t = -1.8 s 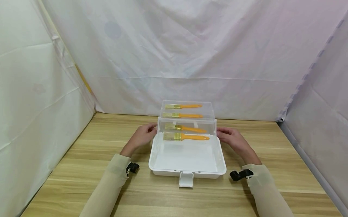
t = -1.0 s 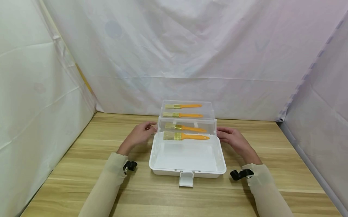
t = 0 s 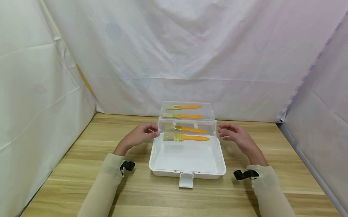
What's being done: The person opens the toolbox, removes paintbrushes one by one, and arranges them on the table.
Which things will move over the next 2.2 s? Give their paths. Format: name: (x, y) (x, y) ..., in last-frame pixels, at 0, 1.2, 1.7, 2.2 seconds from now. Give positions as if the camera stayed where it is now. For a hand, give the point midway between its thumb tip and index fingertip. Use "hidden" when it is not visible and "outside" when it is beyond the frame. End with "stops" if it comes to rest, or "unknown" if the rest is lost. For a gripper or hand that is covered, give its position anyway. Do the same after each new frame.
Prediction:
right hand: (222, 129) (203, 129) (189, 132) (186, 135)

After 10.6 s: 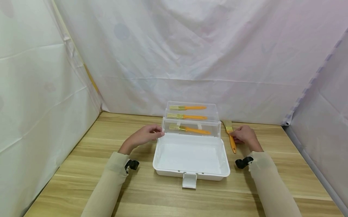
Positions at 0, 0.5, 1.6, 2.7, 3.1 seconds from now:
right hand: (233, 137) (233, 137) (235, 132) (220, 126) (207, 129)

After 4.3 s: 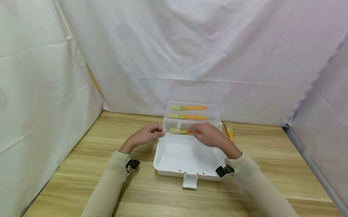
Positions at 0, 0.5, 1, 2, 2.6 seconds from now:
medium paintbrush with orange handle: (190, 132) (190, 138) (190, 140) (189, 140) (193, 135)
right hand: (190, 134) (190, 137) (189, 138) (187, 141) (192, 136)

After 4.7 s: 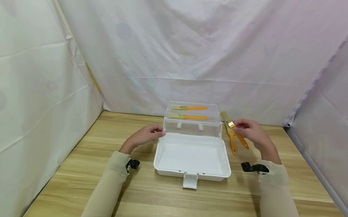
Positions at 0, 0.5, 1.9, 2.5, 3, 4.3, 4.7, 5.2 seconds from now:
medium paintbrush with orange handle: (234, 129) (240, 133) (243, 138) stops
right hand: (235, 128) (241, 131) (246, 137) (246, 138) (247, 138) (248, 133) (243, 126) (231, 122)

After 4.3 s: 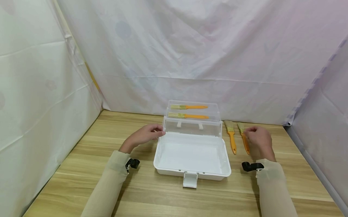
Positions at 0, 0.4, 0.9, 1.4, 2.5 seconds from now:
right hand: (248, 132) (243, 125) (231, 121) (223, 120) (201, 109)

